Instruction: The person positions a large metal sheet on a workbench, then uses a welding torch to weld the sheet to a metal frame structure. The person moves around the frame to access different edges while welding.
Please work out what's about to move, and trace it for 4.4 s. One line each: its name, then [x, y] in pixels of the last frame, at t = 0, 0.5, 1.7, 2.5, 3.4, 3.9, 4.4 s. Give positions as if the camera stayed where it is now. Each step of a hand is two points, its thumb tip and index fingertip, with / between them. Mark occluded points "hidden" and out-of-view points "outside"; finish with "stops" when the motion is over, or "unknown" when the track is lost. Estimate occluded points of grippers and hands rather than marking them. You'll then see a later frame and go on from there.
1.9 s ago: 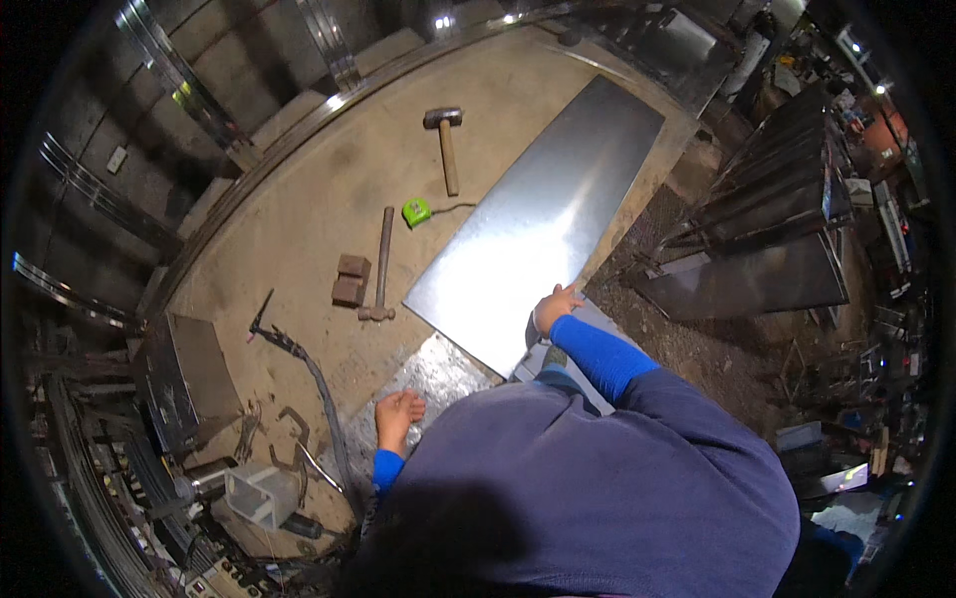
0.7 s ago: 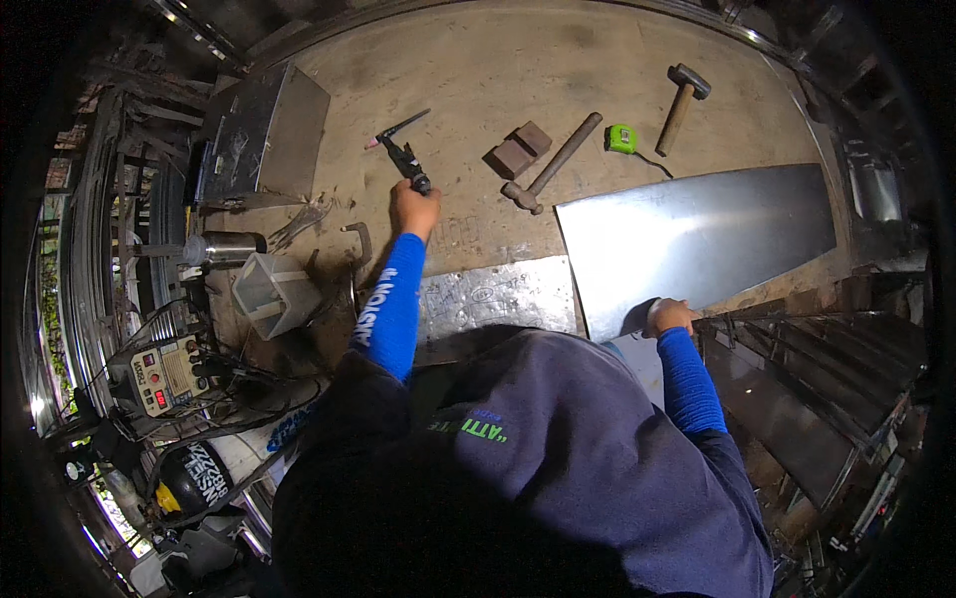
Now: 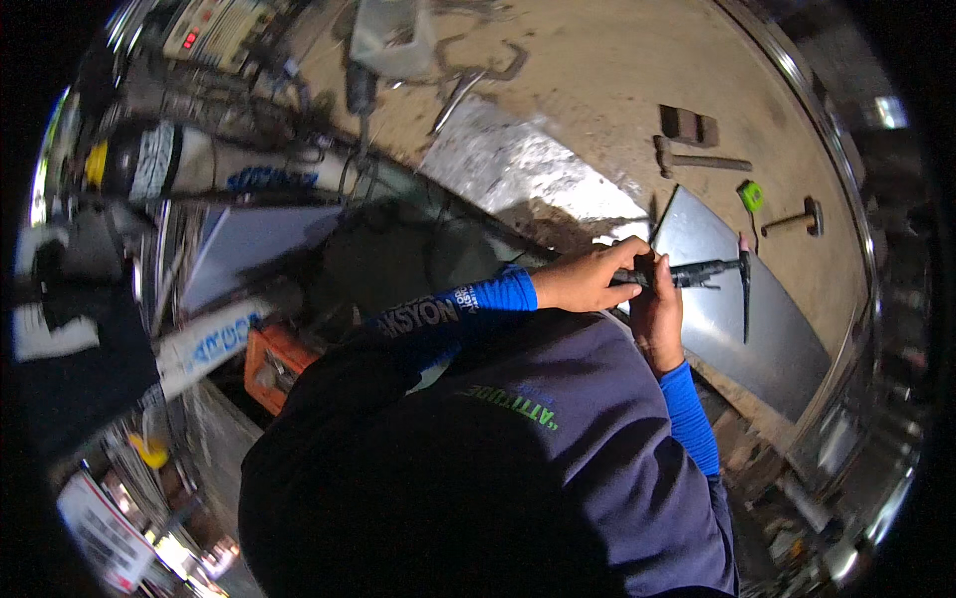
long stainless steel sheet: [739, 306] [739, 306] [745, 334] [744, 314] [768, 375] [763, 438] [707, 504]
black TIG welding torch with pink tip: [695, 274] [759, 406] [614, 461] [532, 444] [567, 454] [555, 443] [548, 446]
left hand: [636, 291]/[646, 261] [565, 347]/[569, 333] [625, 268]/[628, 251] [674, 216]/[674, 175] [730, 274]/[739, 281] [746, 380]/[754, 388] [667, 498]/[687, 464]
right hand: [665, 257]/[634, 246] [730, 410]/[694, 393] [601, 443]/[593, 446] [517, 427]/[506, 414] [560, 430]/[549, 420] [548, 416]/[533, 408] [539, 419]/[525, 416]

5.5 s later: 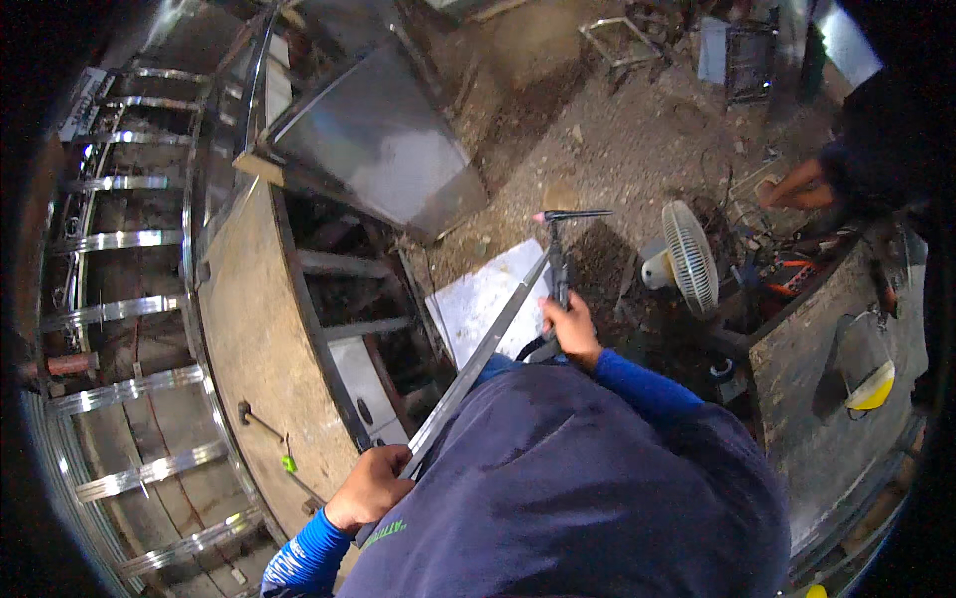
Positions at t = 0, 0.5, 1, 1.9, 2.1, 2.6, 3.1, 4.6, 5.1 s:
long stainless steel sheet: [481, 356] [488, 249] [480, 138] outside outside outside outside outside outside
black TIG welding torch with pink tip: [559, 269] [528, 164] [466, 122] outside outside outside outside hidden hidden
left hand: [416, 485]/[410, 474] [450, 323]/[440, 320] [462, 160]/[451, 165] outside outside outside outside outside outside
right hand: [543, 300]/[546, 307] [514, 195]/[512, 193] [482, 130]/[475, 130] outside outside outside outside outside outside

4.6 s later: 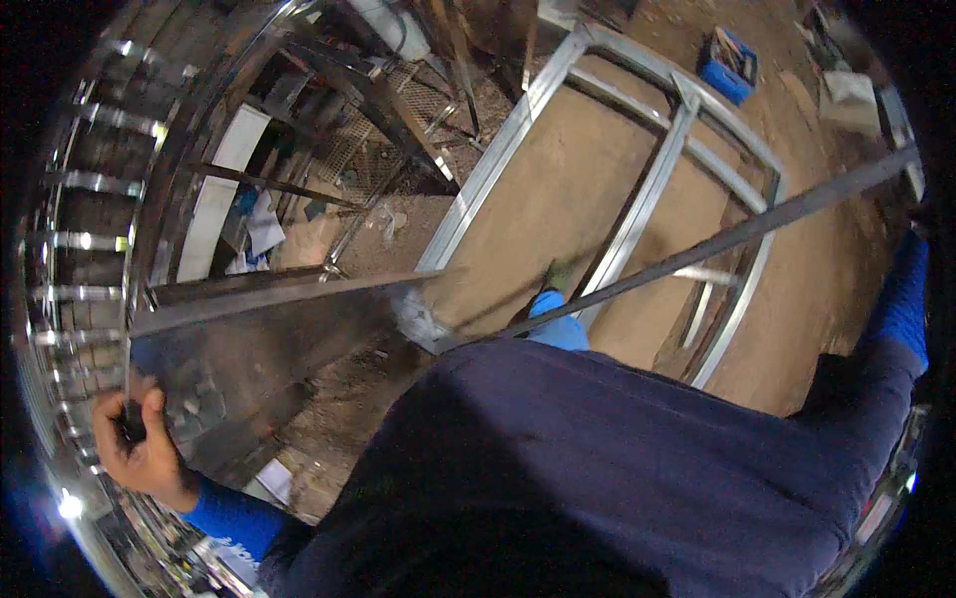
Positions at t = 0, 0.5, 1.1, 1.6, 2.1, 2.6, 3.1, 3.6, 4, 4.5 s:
long stainless steel sheet: [269, 344] [320, 209] [438, 81] [503, 38] [529, 16] [542, 42] [554, 47] [545, 72] [534, 70] [515, 76]
black TIG welding torch with pink tip: hidden hidden [681, 101] hidden hidden hidden hidden hidden outside outside
left hand: [146, 387]/[131, 399] [153, 238]/[131, 246] [358, 97]/[339, 93] [498, 54]/[460, 63] [535, 25]/[510, 27] [554, 24]/[530, 20] [562, 36]/[537, 34] [552, 57]/[532, 57] [554, 50]/[535, 46] [537, 45]/[523, 34]

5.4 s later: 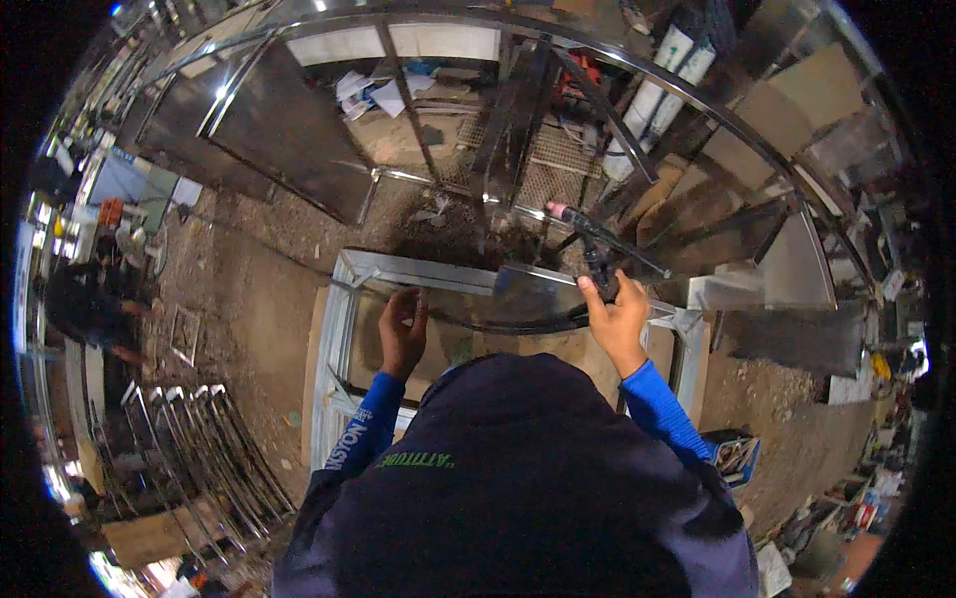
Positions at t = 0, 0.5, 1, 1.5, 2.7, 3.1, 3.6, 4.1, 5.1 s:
long stainless steel sheet: [553, 296] [546, 300] [559, 260] [557, 265] [554, 295] [538, 311] [509, 322] [505, 316] [569, 177]
black TIG welding torch with pink tip: [597, 262] [604, 272] [624, 219] [628, 231] [583, 304] [587, 333] [598, 381] [589, 390] [755, 140]
framed stainless steel cabinet door: [515, 127] [505, 144] [503, 149] [469, 149] [449, 110] [469, 102] [461, 107] [462, 110] [464, 117]
left hand: [424, 302]/[416, 291] [507, 170]/[480, 150] [491, 155]/[482, 151] [434, 131]/[432, 123] [372, 32]/[387, 4] [405, 40]/[422, 15] [416, 42]/[430, 14] stops
right hand: [580, 281]/[603, 274] [584, 287]/[612, 281] [609, 231]/[630, 215] [612, 249]/[630, 233] [581, 310]/[595, 286] [572, 335]/[592, 329] [577, 379]/[606, 375] [573, 392]/[599, 379] [703, 138]/[725, 132]

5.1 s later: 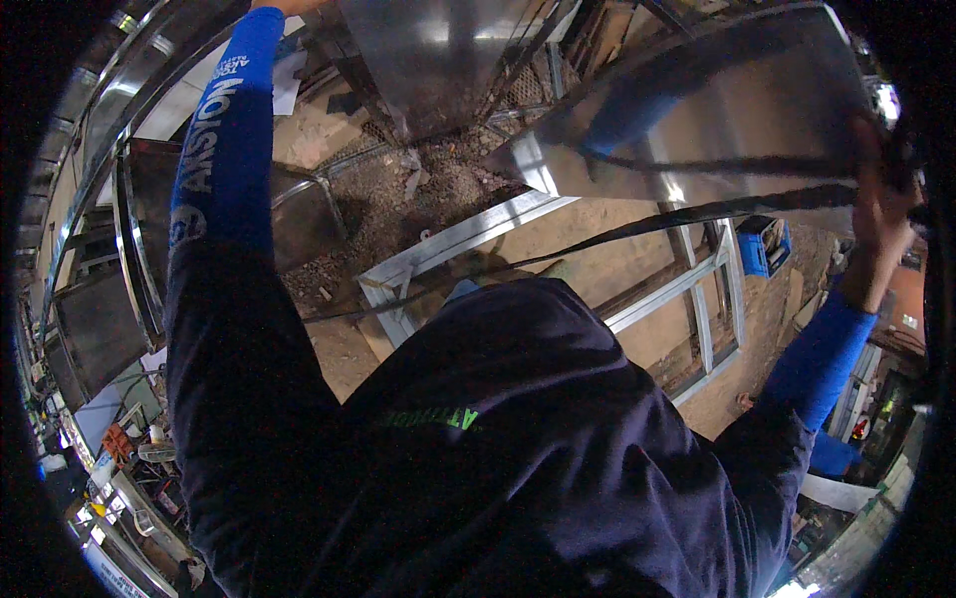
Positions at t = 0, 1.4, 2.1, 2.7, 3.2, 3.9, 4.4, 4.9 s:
long stainless steel sheet: [702, 120] [600, 64] [594, 68] [598, 64] [595, 67] [603, 65] stops
black TIG welding torch with pink tip: [896, 157] [648, 25] [649, 25] [644, 27] [636, 32] [619, 30] [609, 34] [605, 26]
framed stainless steel cabinet door: [441, 60] outside [479, 1] outside outside outside outside [587, 27]
left hand: outside outside outside outside outside [321, 4]/outside outside outside
right hand: [858, 130]/[863, 117] [640, 40]/[660, 32] [642, 43]/[666, 40] [641, 42]/[662, 35] [643, 56]/[653, 36] [635, 55]/[643, 30] [631, 54]/[630, 15] [619, 51]/[629, 13]

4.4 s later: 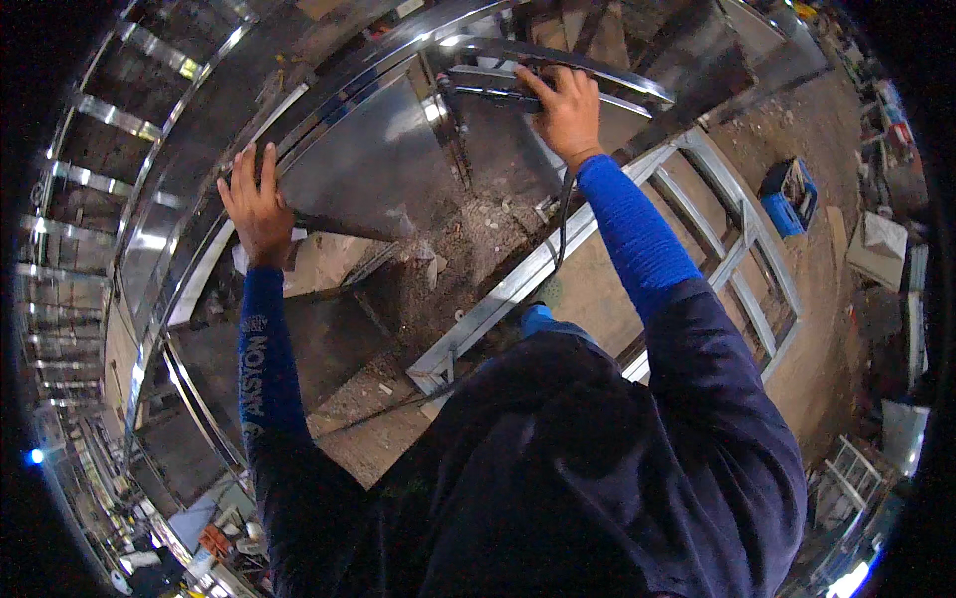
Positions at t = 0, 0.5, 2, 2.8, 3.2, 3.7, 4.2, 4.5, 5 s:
long stainless steel sheet: [523, 135] [522, 134] [521, 117] [523, 121] [521, 115] [539, 122] stops
black TIG welding torch with pink tip: [511, 99] [504, 93] [511, 113] [517, 118] [521, 132] [681, 103] [687, 104] [694, 105] [695, 107]
framed stainless steel cabinet door: [373, 167] [431, 170] stops
left hand: [273, 185]/[269, 141] [334, 150]/[348, 112] [459, 79]/[472, 35] [461, 74]/[474, 34] [458, 75]/[472, 32] [456, 66]/[471, 33] [459, 63]/[474, 35] [461, 61]/[480, 34] [459, 54]/[477, 37]
right hand: [545, 105]/[519, 69] [533, 107]/[517, 67] [556, 112]/[541, 81] [555, 118]/[540, 81] [562, 139]/[549, 93] [644, 108]/[650, 107] [639, 107]/[641, 105] stops

